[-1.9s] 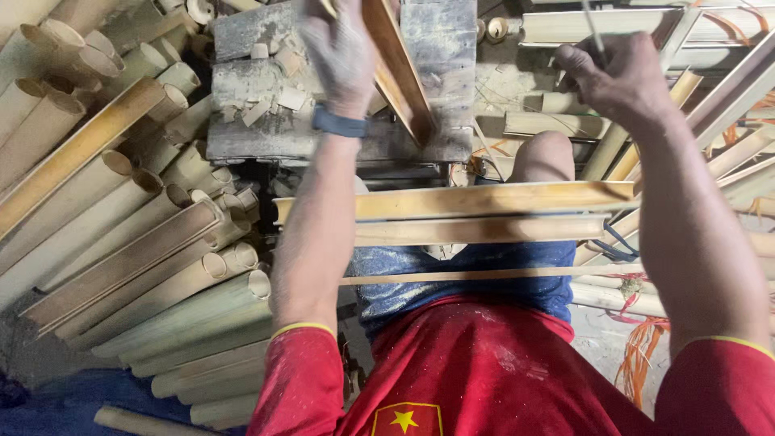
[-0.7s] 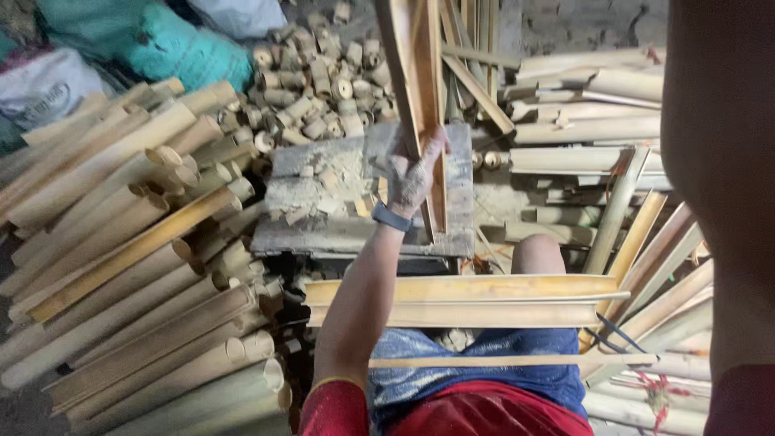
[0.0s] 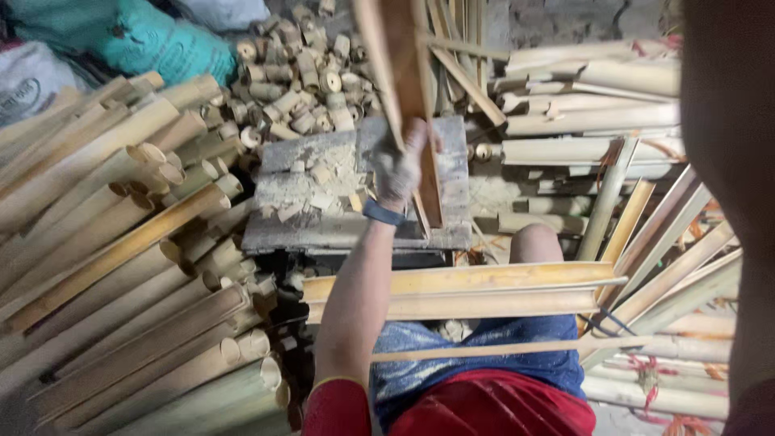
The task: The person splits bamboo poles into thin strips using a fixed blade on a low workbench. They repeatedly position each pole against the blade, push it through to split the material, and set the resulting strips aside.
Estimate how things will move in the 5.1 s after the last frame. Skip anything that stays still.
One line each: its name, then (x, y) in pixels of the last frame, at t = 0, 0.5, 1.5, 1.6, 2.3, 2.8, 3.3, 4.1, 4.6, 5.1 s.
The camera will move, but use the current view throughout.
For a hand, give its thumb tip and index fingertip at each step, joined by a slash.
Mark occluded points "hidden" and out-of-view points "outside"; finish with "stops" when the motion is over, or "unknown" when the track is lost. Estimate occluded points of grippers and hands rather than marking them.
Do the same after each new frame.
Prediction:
split bamboo half with brown interior: (406, 85) (310, 189) (368, 221) (367, 221) (413, 242) (410, 248) (415, 248) (550, 211) (557, 219) (537, 205)
thin pale bamboo measuring strip: hidden (483, 160) (473, 195) (457, 201) (418, 236) (412, 243) (417, 243) hidden hidden hidden
left hand: (422, 121)/(431, 125) (246, 163)/(270, 156) (309, 206)/(330, 206) (329, 216)/(349, 204) (321, 222)/(338, 227) (322, 225)/(336, 233) (334, 223)/(341, 228) (408, 201)/(388, 194) (383, 193)/(384, 184) (451, 207)/(448, 189)
right hand: (545, 25)/(523, 25) (457, 178)/(456, 190) (488, 201)/(485, 190) (468, 207)/(461, 200) (431, 250)/(427, 233) (416, 256)/(407, 240) (427, 258)/(420, 241) (560, 233)/(571, 220) (580, 233)/(579, 228) (530, 212)/(540, 210)

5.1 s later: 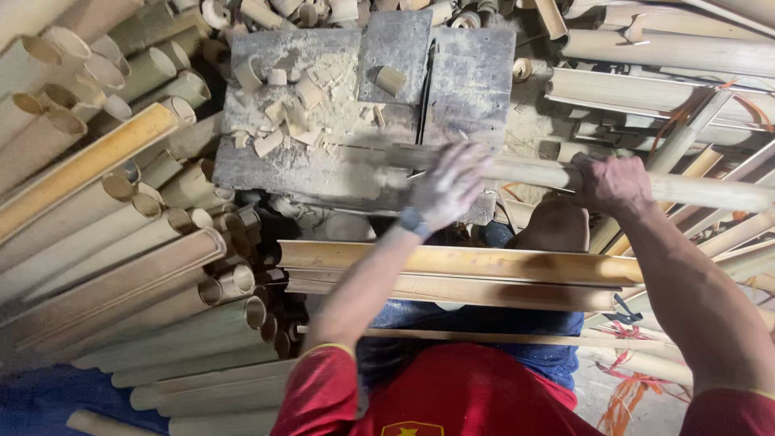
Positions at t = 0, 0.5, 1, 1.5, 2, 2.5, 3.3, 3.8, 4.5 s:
split bamboo half with brown interior: (587, 177) (593, 173) (597, 162) (598, 156) (596, 148) (599, 137) (590, 134) (589, 125) (593, 121)
thin pale bamboo measuring strip: hidden (592, 163) (593, 152) (594, 142) (595, 132) (598, 124) (582, 120) (587, 110) (585, 108)
left hand: (479, 171)/(480, 148) (480, 169)/(507, 144) (487, 159)/(505, 132) (491, 152)/(499, 139) (494, 146)/(503, 122) (496, 140)/(499, 116) (501, 136)/(506, 97) (496, 135)/(508, 90) (506, 122)/(507, 96)
right hand: (570, 173)/(581, 170) (588, 180)/(599, 160) (591, 177)/(616, 162) (589, 175)/(606, 150) (644, 152)/(654, 147) (662, 145)/(672, 142) (648, 139)/(668, 138) (634, 135)/(666, 122) (651, 122)/(652, 137)

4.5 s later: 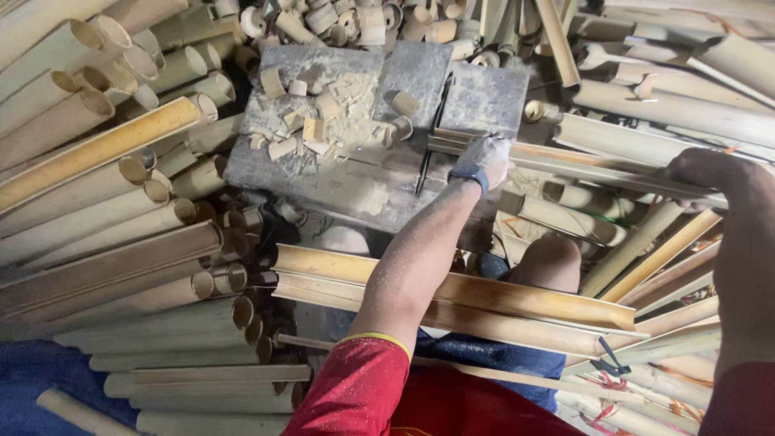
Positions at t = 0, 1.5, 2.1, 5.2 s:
split bamboo half with brown interior: (593, 173) hidden outside outside
long green bamboo half with yellow interior: (458, 288) (458, 288) (462, 289) (458, 174)
shorter pale tan bamboo half: (438, 314) (438, 314) (447, 317) (455, 215)
thin pale bamboo measuring strip: (587, 160) (255, 109) (470, 261) (403, 191)
right hand: (649, 181)/(650, 196) (267, 151)/(289, 151) (484, 276)/(477, 262) (455, 211)/(470, 191)

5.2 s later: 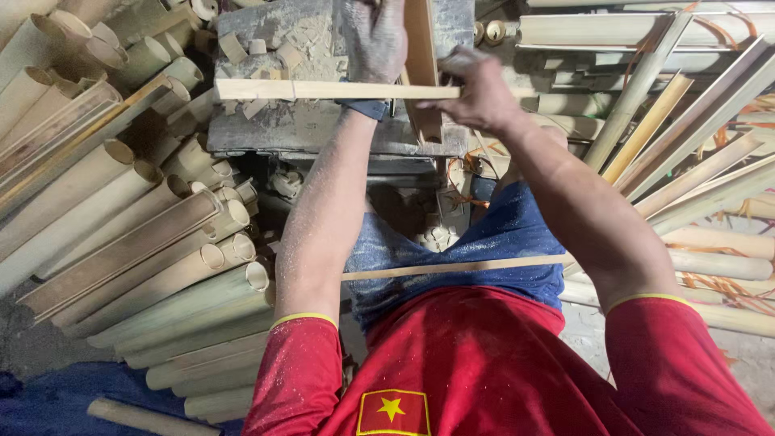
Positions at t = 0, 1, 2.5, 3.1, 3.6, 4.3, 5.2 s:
long green bamboo half with yellow interior: (419, 42) (384, 5) outside outside outside (368, 61) (398, 137)
shorter pale tan bamboo half: (424, 79) (437, 47) hidden hidden hidden (461, 111) (382, 202)
thin pale bamboo measuring strip: (375, 91) (452, 64) hidden outside (455, 101) (474, 89) (455, 135)
left hand: outside outside outside outside outside (362, 21)/(369, 29) (278, 188)/(292, 183)
right hand: (430, 99)/(439, 75) (540, 94)/(534, 71) unknown

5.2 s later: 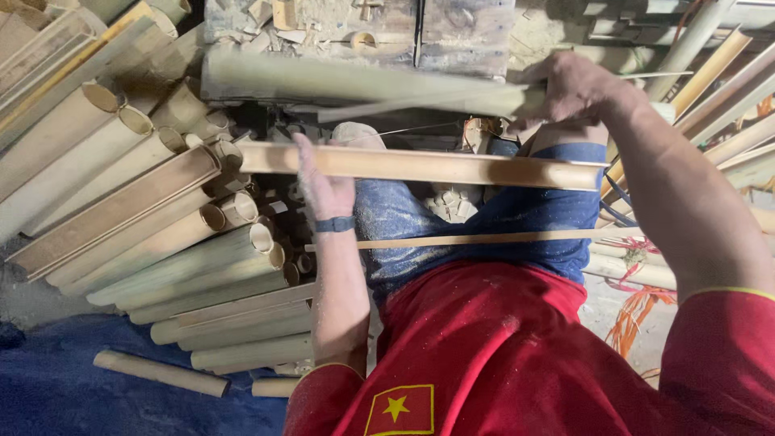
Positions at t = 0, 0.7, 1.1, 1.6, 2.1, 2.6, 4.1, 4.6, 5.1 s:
long green bamboo half with yellow interior: (436, 92) (479, 105) (492, 100) (492, 100) (492, 100) (492, 100) (492, 100) (492, 100) (479, 103)
shorter pale tan bamboo half: (418, 166) (405, 157) (403, 117) (416, 118) (409, 110) (476, 57) (109, 100) (62, 62) (8, 18)
thin pale bamboo measuring strip: (496, 92) (448, 99) (413, 104) (446, 106) (432, 95) (465, 32) outside (425, 188) (426, 201)
thin tan bamboo measuring strip: (478, 239) (478, 239) (478, 239) (478, 239) (478, 239) (478, 239) (478, 239) (478, 239) (610, 203)
left hand: (299, 145)/(311, 140) (268, 121)/(280, 86) (285, 61)/(288, 60) (256, 58)/(251, 37) (259, 60)/(275, 45) (338, 15)/outside (67, 87)/(87, 88) (335, 70)/(327, 66) (424, 86)/(419, 91)
right hand: (520, 130)/(511, 90) (508, 107)/(521, 81) (431, 129)/(416, 91) (414, 130)/(420, 88) (446, 118)/(428, 80) (535, 73)/(560, 33) (481, 73)/(504, 93) (466, 207)/(463, 182) (641, 208)/(630, 201)

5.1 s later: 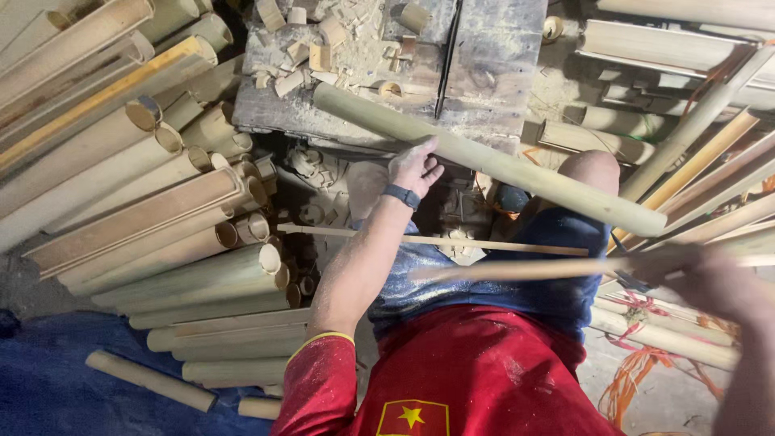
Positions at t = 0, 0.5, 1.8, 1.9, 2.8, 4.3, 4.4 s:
long green bamboo half with yellow interior: (488, 160) (502, 164) (486, 197) (484, 198) (607, 150) (633, 108) (633, 104)
thin tan bamboo measuring strip: (605, 265) (552, 161) (465, 184) (464, 184) (607, 137) (633, 97) (633, 94)
left hand: (438, 136)/(433, 138) (379, 145)/(388, 138) (302, 163)/(305, 159) (306, 164)/(307, 159) (506, 109)/(505, 95) (532, 114)/(537, 70) (543, 108)/(537, 63)
right hand: (635, 274)/(625, 266) (566, 171)/(563, 149) (495, 205)/(488, 183) (498, 209)/(490, 185) (599, 178)/(616, 137) (628, 131)/(636, 104) (633, 128)/(640, 100)

